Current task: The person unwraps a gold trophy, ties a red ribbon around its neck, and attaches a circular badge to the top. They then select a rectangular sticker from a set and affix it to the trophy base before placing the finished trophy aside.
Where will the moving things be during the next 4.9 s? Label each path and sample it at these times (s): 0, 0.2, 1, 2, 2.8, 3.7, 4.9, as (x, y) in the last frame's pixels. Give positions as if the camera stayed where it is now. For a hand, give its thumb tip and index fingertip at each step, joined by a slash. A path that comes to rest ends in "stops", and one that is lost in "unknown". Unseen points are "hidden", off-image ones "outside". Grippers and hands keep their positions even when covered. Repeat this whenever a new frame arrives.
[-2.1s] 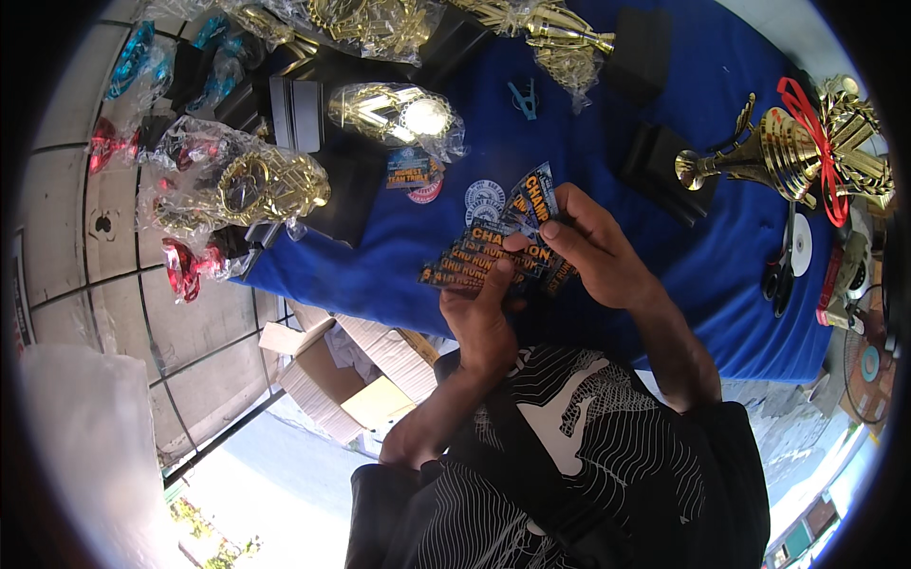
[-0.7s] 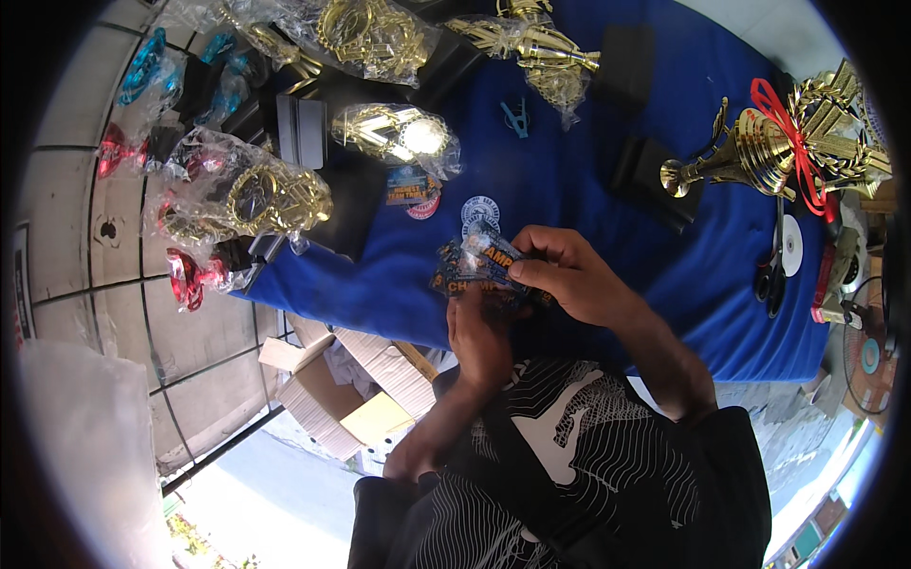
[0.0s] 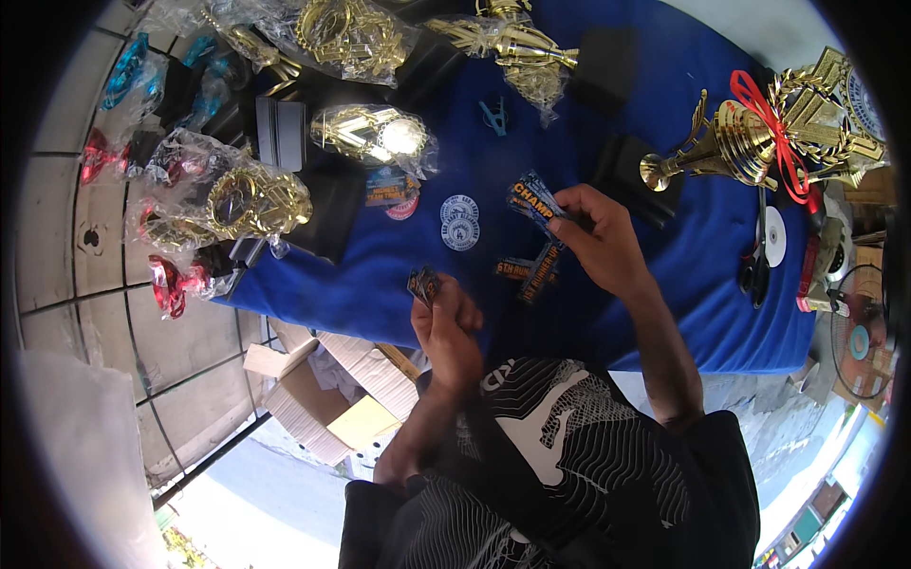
champion sticker: (537, 202) (533, 198) (522, 215) (541, 254) (580, 282) (599, 243) (596, 243)
stack of award stickers: (423, 286) (426, 293) (435, 284) (477, 260) (532, 293) (533, 291) (514, 337)
1st runner-up sticker: (539, 273) (539, 273) (539, 273) (539, 273) (539, 273) (539, 273) (590, 262)
2nd runner-up sticker: hidden hidden hidden hidden hidden (592, 294) (569, 333)
left hand: (445, 283)/(450, 285) (443, 282)/(446, 287) (428, 275)/(445, 263) (512, 257)/(510, 246) (562, 301)/(564, 286) (554, 309)/(550, 302) (533, 347)/(529, 347)
right hand: (551, 220)/(549, 206) (550, 215)/(549, 198) (546, 224)/(539, 218) (561, 237)/(558, 232) (604, 270)/(600, 257) (619, 246)/(619, 241) (615, 252)/(615, 243)

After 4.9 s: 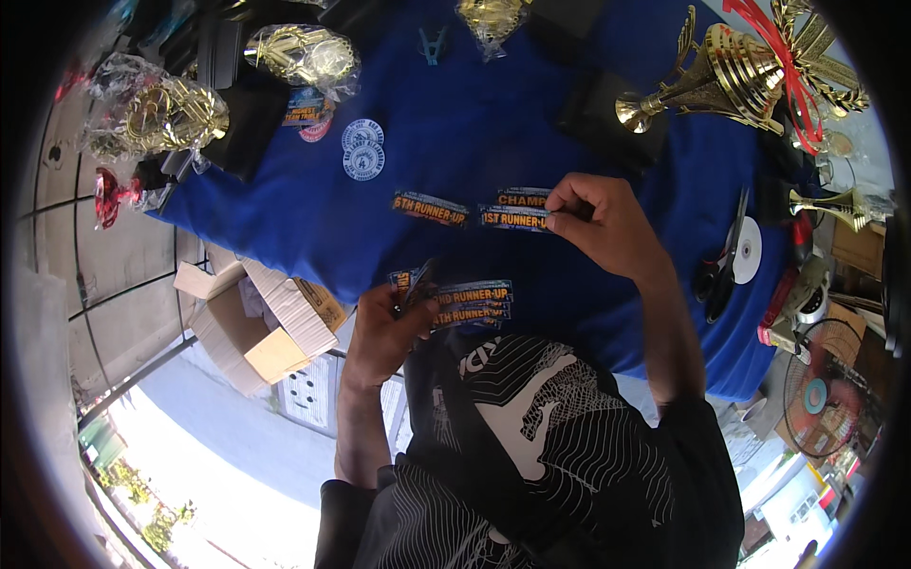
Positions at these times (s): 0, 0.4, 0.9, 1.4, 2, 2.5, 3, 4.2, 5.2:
stack of award stickers: (416, 287) (435, 278) (430, 271) (427, 252) (415, 263) (420, 265) (391, 266) (422, 263) (417, 265)
2nd runner-up sticker: (474, 294) (497, 291) (497, 279) (513, 239) stops
3rd runner-up sticker: hidden hidden hidden (486, 278) (496, 266) (496, 260) hidden hidden hidden
4th runner-up sticker: hidden hidden hidden (479, 298) (477, 292) (482, 286) (514, 264) hidden hidden
5th runner-up sticker: hidden hidden hidden hidden hidden hidden hidden (482, 265) (471, 294)
left hand: (433, 301)/(432, 301) (455, 297)/(452, 291) (455, 286)/(453, 283) (447, 272)/(449, 270) (438, 270)/(450, 273) (443, 275)/(451, 276) (415, 273)/(424, 271) (443, 279)/(447, 274) (434, 284)/(442, 275)
right hand: (547, 214)/(549, 204) (552, 201)/(557, 179) (539, 200)/(558, 190) (537, 249)/(544, 239) (532, 262)/(539, 252) (513, 277)/(514, 264) (544, 261)/(551, 254) (510, 264)/(500, 252) (493, 295)/(486, 274)

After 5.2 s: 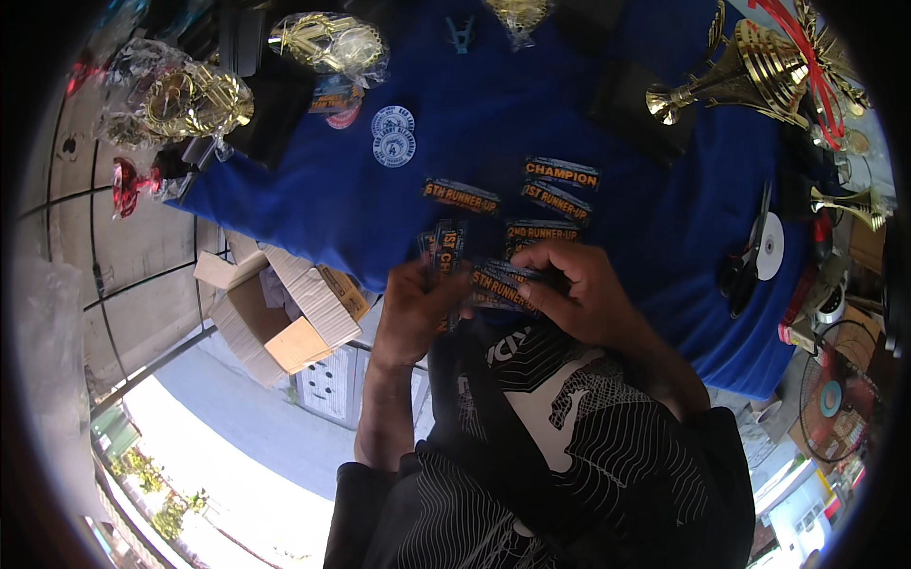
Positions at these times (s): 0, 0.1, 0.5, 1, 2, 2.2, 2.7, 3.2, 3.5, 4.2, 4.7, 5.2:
stack of award stickers: (447, 253) (443, 253) (410, 267) (458, 263) (456, 260) (458, 256) (457, 258) (460, 261) (447, 268) (440, 199) (412, 253) (439, 219)
5th runner-up sticker: (501, 283) (504, 287) (523, 268) hidden hidden hidden hidden hidden hidden hidden hidden hidden
left hand: (464, 272)/(471, 264) (466, 267)/(474, 264) (392, 257)/(434, 252) (458, 266)/(478, 248) (476, 276)/(484, 256) (467, 274)/(477, 256) (468, 273)/(480, 258) (468, 279)/(475, 261) (469, 276)/(487, 263) (422, 278)/(452, 260) (432, 269)/(462, 257) (433, 263)/(457, 253)
right hand: (524, 284)/(517, 263) (521, 290)/(514, 267) (549, 271)/(541, 257) (508, 262)/(506, 240) (481, 251)/(483, 255) (485, 247)/(485, 254) (487, 251)/(488, 254) (489, 250)/(491, 255) (486, 260)/(489, 264) (477, 184)/(489, 182) (454, 236)/(466, 244) (464, 215)/(466, 207)

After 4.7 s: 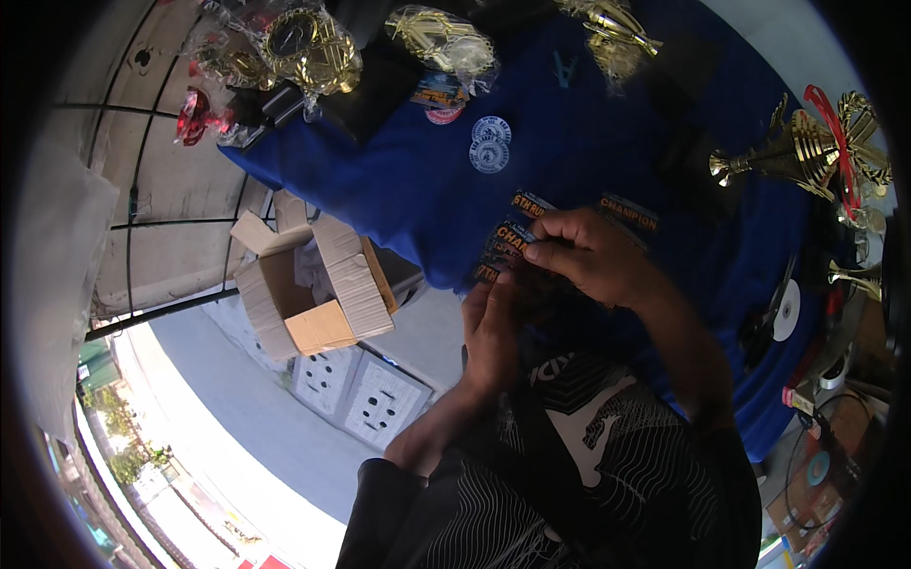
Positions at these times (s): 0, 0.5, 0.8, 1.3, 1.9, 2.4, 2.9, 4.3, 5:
champion sticker: (629, 213) (629, 213) (629, 213) (629, 213) (629, 213) (629, 213) (629, 213) (651, 238) (703, 321)
stack of award stickers: (505, 249) (532, 223) (522, 214) (502, 266) (518, 321) (514, 277) (503, 250) (447, 156) (447, 156)
left hand: (499, 274)/(527, 270) (500, 269)/(520, 267) (476, 271)/(495, 260) (492, 278)/(515, 261) (494, 304)/(526, 305) (491, 286)/(499, 293) (494, 264)/(487, 265) (640, 246)/(641, 245) (679, 326)/(689, 314)
right hand: (529, 248)/(535, 258) (539, 231)/(540, 225) (544, 216)/(544, 201) (518, 289)/(524, 266) (521, 360)/(535, 321) (497, 340)/(521, 305) (522, 315)/(553, 275) (700, 289)/(725, 274) (709, 325)/(722, 312)

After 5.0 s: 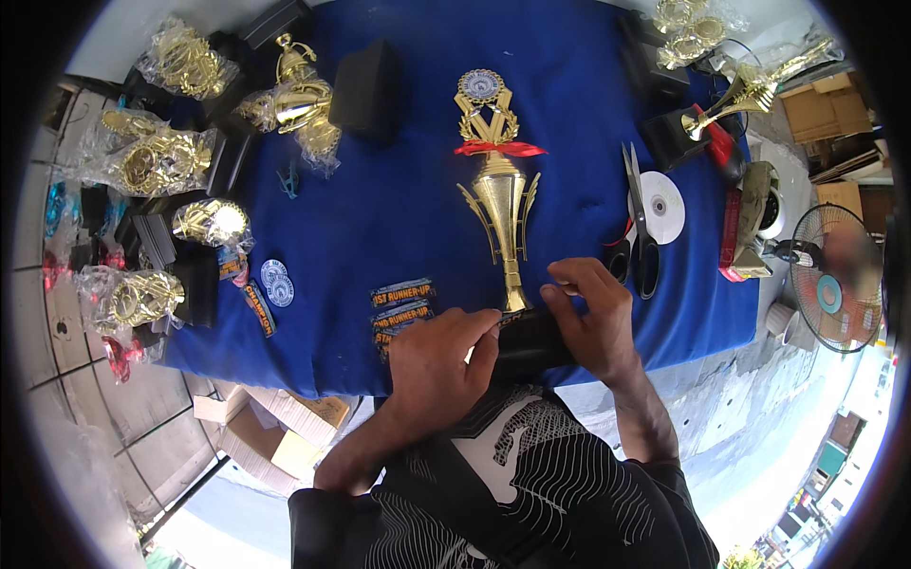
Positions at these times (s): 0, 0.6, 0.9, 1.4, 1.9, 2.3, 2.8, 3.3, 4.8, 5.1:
champion sticker: (512, 314) (565, 319) (566, 323) (557, 318) (541, 344) (526, 347) stops
left hand: (491, 333)/(494, 316) (544, 344)/(558, 310) (544, 346)/(559, 313) (540, 348)/(549, 314) (377, 285)/(373, 285) (489, 369)/(479, 360) (488, 362)/(482, 371) (488, 357)/(481, 370) stops
right hand: (544, 301)/(551, 279) (560, 327)/(580, 312) (560, 334)/(578, 314) (554, 337)/(564, 320) (575, 352)/(590, 341) (564, 352)/(572, 333) (562, 347)/(586, 305) (562, 340)/(582, 303) stops

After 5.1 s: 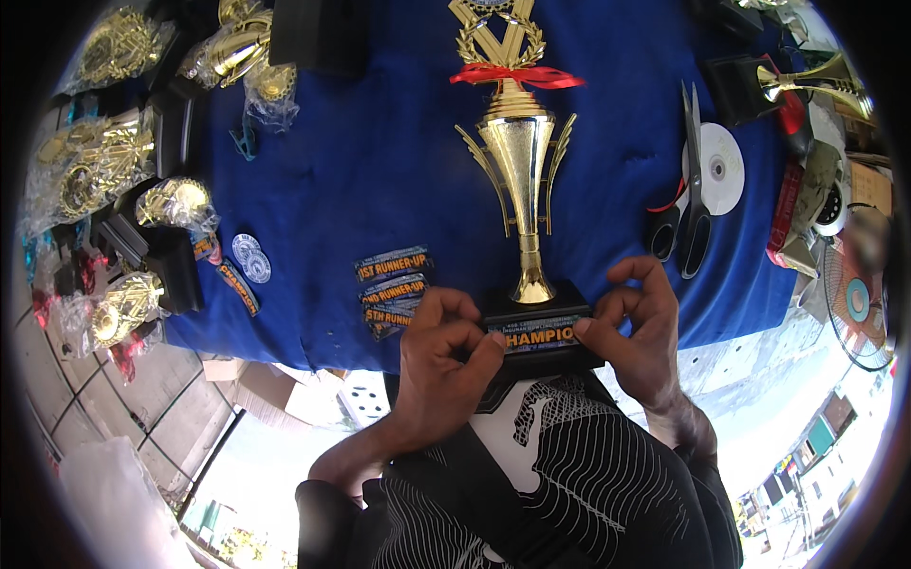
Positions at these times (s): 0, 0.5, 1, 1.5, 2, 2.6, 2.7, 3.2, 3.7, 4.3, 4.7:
gold trophy with red ribbon: (518, 151) (518, 151) (518, 156) (515, 156) (493, 155) (506, 158) (506, 156) (500, 138) hidden hidden hidden
champion sticker: (538, 334) (535, 332) (523, 319) (523, 306) (532, 299) (541, 291) (543, 290) (558, 279) (538, 62) outside outside
left hand: (498, 339)/(483, 357) (521, 365)/(493, 304) (518, 371)/(501, 284) (518, 365)/(497, 280) (521, 362)/(496, 275) (535, 355)/(510, 267) (535, 357)/(510, 268) (439, 361)/(377, 311) (235, 359)/(214, 380) outside/(212, 1) (299, 10)/(246, 4)
right hand: (582, 321)/(609, 274) (582, 317)/(613, 244) (517, 319)/(551, 208) (519, 312)/(564, 185) (504, 298)/(555, 166) (523, 300)/(549, 177) (546, 304)/(579, 178) (531, 241)/(532, 178) outside outside outside

